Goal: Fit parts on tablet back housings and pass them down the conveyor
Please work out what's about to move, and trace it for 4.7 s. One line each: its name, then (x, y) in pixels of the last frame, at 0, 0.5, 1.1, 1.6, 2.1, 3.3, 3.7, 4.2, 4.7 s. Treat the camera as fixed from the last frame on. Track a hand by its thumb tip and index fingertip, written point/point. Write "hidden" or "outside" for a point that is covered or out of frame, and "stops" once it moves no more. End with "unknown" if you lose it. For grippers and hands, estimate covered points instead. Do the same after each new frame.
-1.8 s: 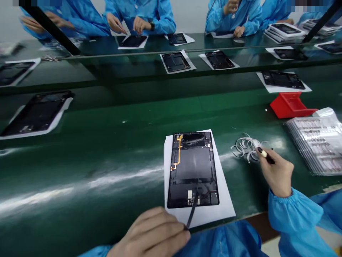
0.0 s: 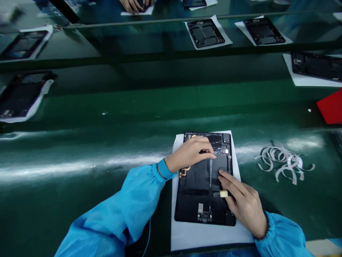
black tablet back housing: (206, 178) (206, 178) (206, 178) (206, 178) (207, 180) (174, 82) (162, 93) stops
white foam sheet: (208, 191) (208, 191) (208, 191) (208, 191) (211, 195) (174, 90) (162, 102) stops
black tweezers with cream band: (223, 193) (226, 207) (217, 174) (214, 174) (229, 160) (222, 161) (217, 164) (319, 160) outside
bunch of curled white backing strips: (283, 162) (283, 162) (283, 162) (283, 162) (283, 162) (283, 162) (283, 162) (285, 169) (327, 233)
left hand: (216, 158)/(211, 157) (215, 158)/(213, 149) (205, 215)/(208, 198) (204, 251)/(210, 209) (173, 197)/(168, 172) (156, 73)/(151, 67) (214, 136)/(218, 126) (286, 193)/(286, 141) (325, 256)/outside
right hand: (232, 191)/(218, 179) (225, 194)/(215, 181) (219, 167)/(211, 155) (218, 168)/(210, 154) (228, 157)/(230, 156) (228, 157)/(223, 159) (220, 161)/(214, 162) (320, 157)/(302, 148) outside/(328, 205)

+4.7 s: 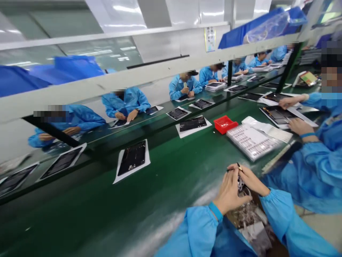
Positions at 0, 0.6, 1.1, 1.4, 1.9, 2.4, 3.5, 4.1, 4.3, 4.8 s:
black tablet back housing: (193, 124) (193, 124) (193, 124) (193, 124) (193, 124) (193, 124) (169, 134) (157, 147) (157, 170) (176, 197)
white foam sheet: (193, 127) (193, 127) (193, 127) (193, 127) (193, 127) (193, 127) (169, 135) (157, 150) (156, 177) (175, 201)
black tweezers with cream band: (240, 168) (291, 188) (268, 195) (230, 183) (175, 161) (172, 137) (166, 145) (159, 155) (170, 178) (199, 199)
left hand: (251, 202)/(238, 168) (261, 194)/(258, 185) unknown
right hand: (236, 168)/(230, 168) (284, 181)/(272, 180) (259, 190)/(250, 188) (222, 179)/(215, 179) (179, 160)/(176, 160) (172, 138)/(173, 135) (167, 146)/(167, 143) (161, 153)/(159, 152) (172, 171)/(167, 174) (205, 191)/(193, 197)

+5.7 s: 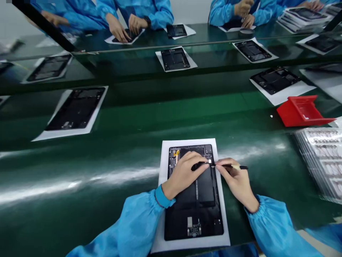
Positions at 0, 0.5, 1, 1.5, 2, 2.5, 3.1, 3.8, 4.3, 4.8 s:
black tweezers with cream band: (232, 166) (231, 167) (234, 167) (234, 167) (234, 171) (231, 158) (228, 163) (238, 162) (232, 165) (187, 244)
left hand: (206, 165)/(208, 163) (203, 163)/(204, 166) (203, 163)/(204, 166) (203, 163)/(205, 166) (203, 163)/(205, 165) (202, 164)/(204, 167) (202, 164)/(203, 166) (201, 165)/(202, 165) (194, 167)/(196, 168) (178, 229)/(181, 231)
right hand: (218, 166)/(218, 166) (218, 166)/(216, 167) (220, 165)/(220, 166) (220, 165)/(220, 167) (221, 168)/(219, 169) (216, 160)/(218, 158) (214, 164)/(214, 164) (221, 161)/(223, 160) (223, 168)/(216, 165) (195, 226)/(178, 216)

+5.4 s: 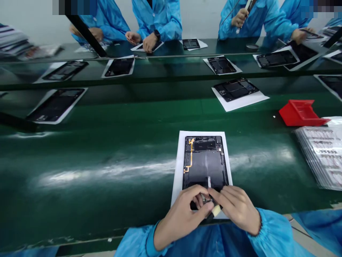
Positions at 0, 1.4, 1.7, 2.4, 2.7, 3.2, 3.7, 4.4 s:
black tweezers with cream band: (216, 211) (240, 164) (257, 160) (220, 178) (219, 178) (220, 187) (214, 165) (223, 160)
white backing strip: (209, 182) (220, 171) (245, 146) (251, 136) stops
right hand: (220, 200)/(208, 190) (234, 161)/(232, 159) (252, 157)/(252, 155) (224, 174)/(215, 169) (224, 174)/(214, 169) (219, 180)/(214, 173) (210, 160)/(208, 152) (223, 151)/(225, 142)

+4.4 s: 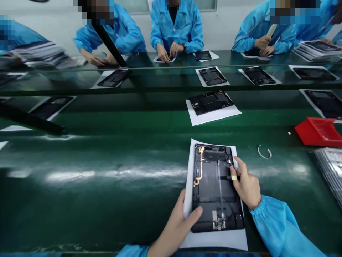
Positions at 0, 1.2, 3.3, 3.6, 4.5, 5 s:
black tablet back housing: (216, 187) (156, 106) (135, 108) stops
black tablet back housing: (211, 102) (211, 102) (192, 189) (198, 197) (197, 193) (197, 193)
white foam sheet: (213, 194) (153, 110) (131, 111) stops
white foam sheet: (213, 109) (213, 109) (195, 200) (198, 201) stops
black tweezers with cream band: (233, 178) (231, 175) (232, 170) (228, 170) (233, 173) (234, 171)
left hand: (199, 206)/(197, 188) (142, 110)/(138, 106) (150, 194)/(179, 193) (174, 191)/(183, 186) (212, 166)/(213, 168) (206, 169)/(207, 172)
right hand: (233, 169)/(235, 158) (232, 169)/(228, 166) (218, 169)/(225, 164) (219, 172)/(222, 166) (221, 171)/(220, 173) (222, 170)/(221, 171)

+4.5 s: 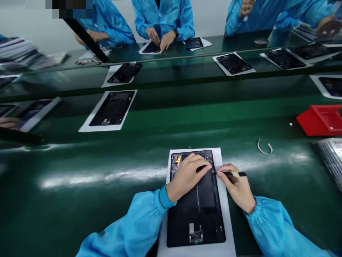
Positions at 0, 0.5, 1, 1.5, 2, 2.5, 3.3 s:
black tweezers with cream band: (232, 173) (234, 171) (230, 168) (228, 168) (231, 169) (238, 166) (215, 201)
left hand: (209, 167)/(211, 169) (203, 170)/(205, 173) (202, 170)/(204, 172) (202, 170)/(204, 172) (204, 169)/(202, 172) (204, 169)/(203, 165) (194, 186)/(192, 189)
right hand: (219, 172)/(218, 174) (220, 171)/(220, 172) (215, 168)/(216, 168) (213, 169)/(214, 170) (217, 169)/(217, 169) (222, 165)/(224, 164) (209, 196)/(203, 188)

